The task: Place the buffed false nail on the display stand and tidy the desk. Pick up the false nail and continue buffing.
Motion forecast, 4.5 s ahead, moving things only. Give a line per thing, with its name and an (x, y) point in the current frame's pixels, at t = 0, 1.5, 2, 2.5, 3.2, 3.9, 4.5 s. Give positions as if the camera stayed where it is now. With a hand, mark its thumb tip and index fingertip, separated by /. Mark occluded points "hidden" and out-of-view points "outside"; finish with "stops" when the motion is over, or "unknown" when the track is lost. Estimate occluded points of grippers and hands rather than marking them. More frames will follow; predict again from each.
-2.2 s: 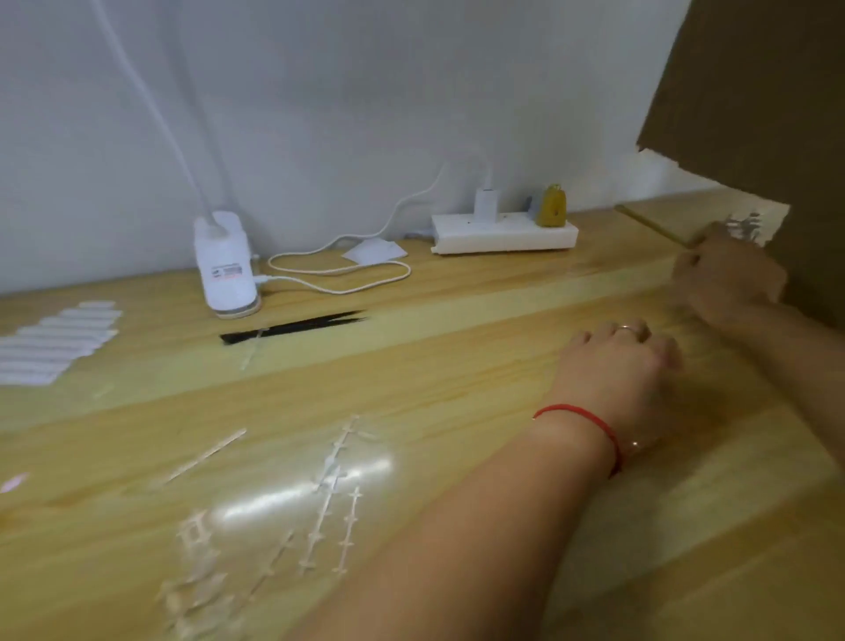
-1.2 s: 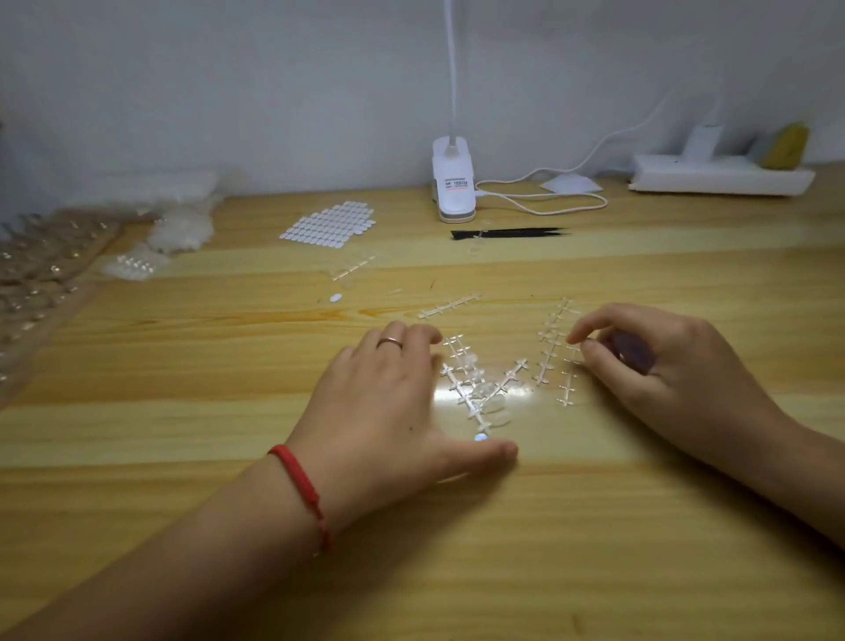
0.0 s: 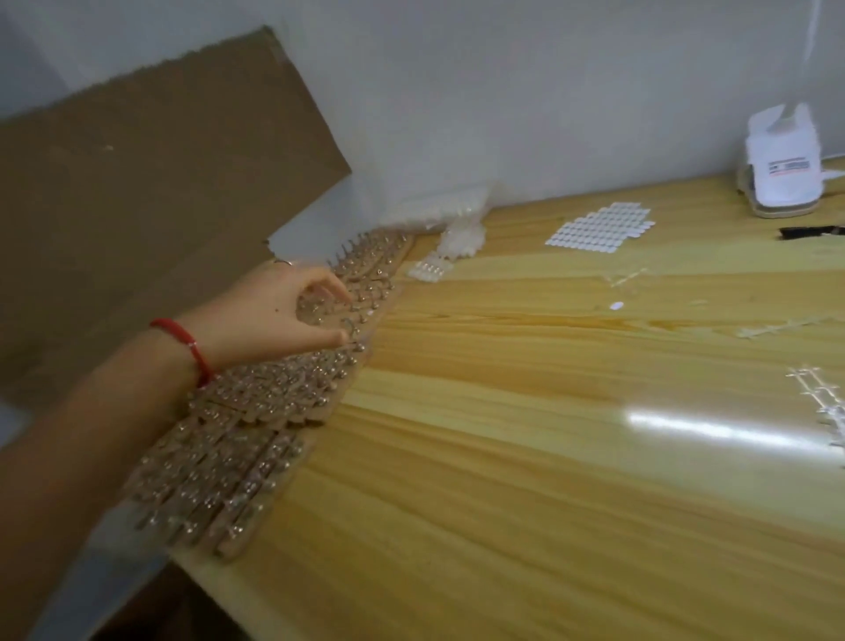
cardboard display stand with five bare metal holders: (261, 492) hidden hidden hidden outside stops
plastic sprue with clear nail tips: (842, 448) (842, 448) (842, 448) (842, 448) (842, 448) outside outside

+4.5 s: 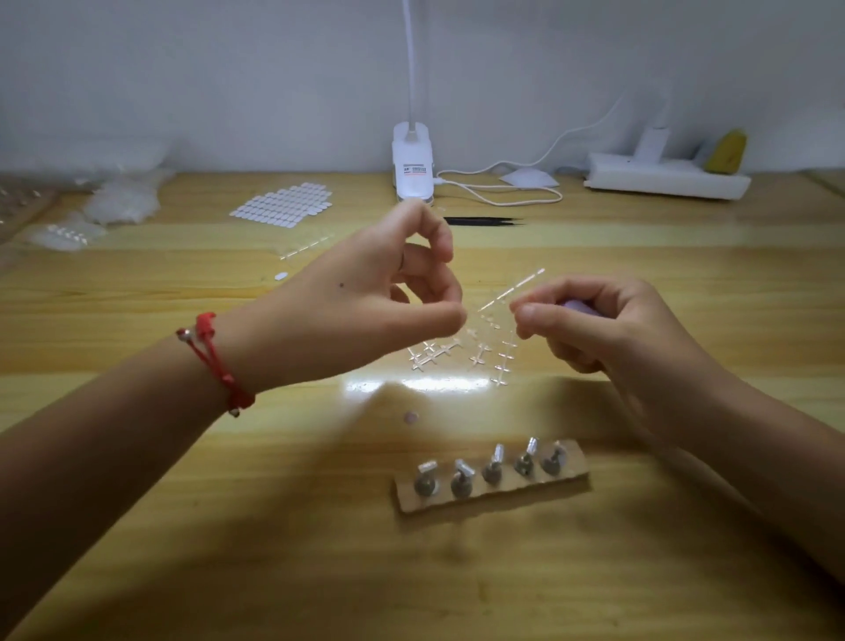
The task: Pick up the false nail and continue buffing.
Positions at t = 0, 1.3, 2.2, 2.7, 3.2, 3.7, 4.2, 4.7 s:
purple and pink nail buffer: (581, 311) (557, 332) (548, 339) (558, 323) (478, 337) (515, 306) (514, 313) (475, 349)
plastic sprue with clear nail tips: (506, 293) (477, 292) (480, 305) (418, 389) (418, 389) (418, 389) (418, 389) hidden
left hand: (469, 320)/(448, 269) (453, 341)/(454, 344) (466, 357)/(455, 359) (459, 331)/(443, 339) (460, 330)/(441, 336) (440, 390)/(438, 366) (435, 337)/(438, 327) (460, 333)/(469, 342)
right hand: (525, 319)/(506, 319) (489, 334)/(481, 333) (488, 346)/(490, 363) (555, 306)/(498, 268) (496, 351)/(469, 301) (531, 304)/(511, 274) (528, 306)/(509, 280) (498, 372)/(469, 321)

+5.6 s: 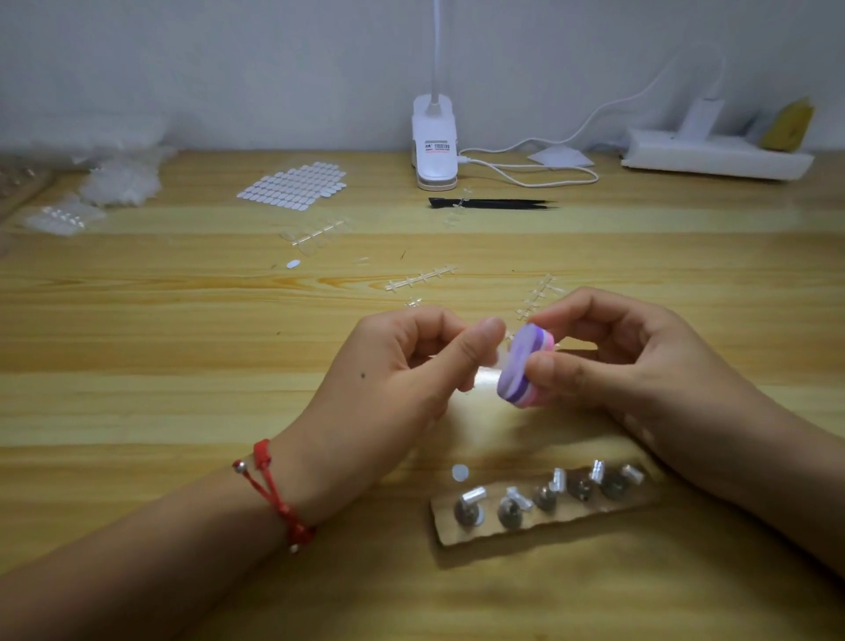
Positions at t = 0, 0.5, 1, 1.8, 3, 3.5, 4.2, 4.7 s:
purple and pink nail buffer: (524, 363) (515, 388) (516, 380) (536, 332) (507, 380) (506, 387) (516, 355) (497, 396)
right hand: (523, 403)/(528, 344) (511, 428)/(512, 358) (511, 409)/(514, 349) (544, 365)/(553, 315) (515, 405)/(534, 356) (517, 408)/(527, 359) (533, 367)/(513, 334) (518, 410)/(520, 369)

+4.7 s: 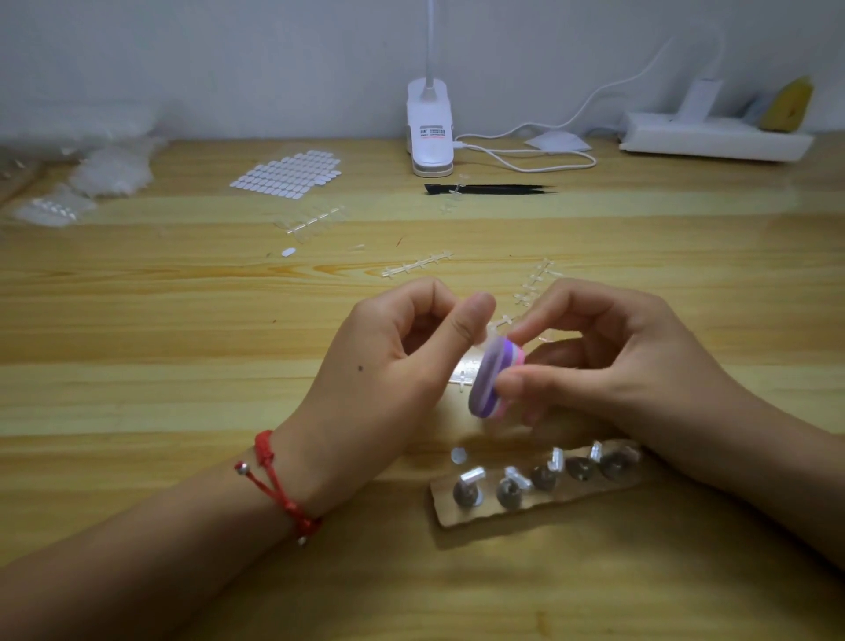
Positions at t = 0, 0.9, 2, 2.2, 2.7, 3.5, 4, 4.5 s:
purple and pink nail buffer: (495, 377) (502, 366) (497, 371) (498, 372) (584, 336) (539, 318) (524, 312) (521, 331)
translucent false nail: (492, 325) (492, 320) (491, 320) (492, 321) (504, 328) (499, 316) (502, 312) (506, 335)
left hand: (499, 297)/(485, 348) (499, 292)/(485, 342) (496, 292)/(484, 343) (499, 297)/(486, 347) (511, 298)/(487, 347) (501, 300)/(498, 345) (498, 300)/(508, 342) (500, 317)/(495, 358)
right hand: (516, 389)/(518, 349) (521, 383)/(530, 340) (520, 386)/(523, 342) (515, 382)/(524, 343) (485, 353)/(501, 364) (548, 321)/(506, 247) (537, 333)/(507, 274) (547, 341)/(504, 285)

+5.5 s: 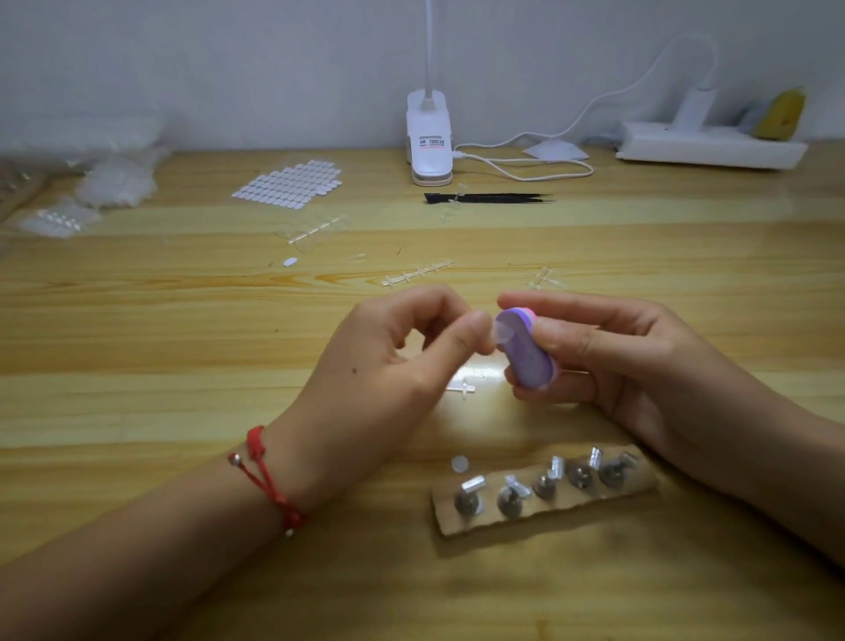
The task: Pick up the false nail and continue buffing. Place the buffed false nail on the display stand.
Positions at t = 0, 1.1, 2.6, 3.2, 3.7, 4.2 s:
purple and pink nail buffer: (524, 348) (523, 338) (536, 318) (582, 333) (582, 342) (600, 373)
translucent false nail: (500, 332) (506, 326) (506, 332) (522, 318) (536, 360) (476, 390)
left hand: (504, 328)/(502, 369) (503, 313)/(500, 355) (504, 323)/(507, 363) (519, 314)/(521, 385) (542, 375)/(543, 325) (507, 436)/(481, 387)
right hand: (550, 338)/(496, 303) (533, 340)/(507, 300) (553, 310)/(524, 292) (526, 340)/(512, 342) (544, 364)/(551, 392) (550, 349)/(570, 374)

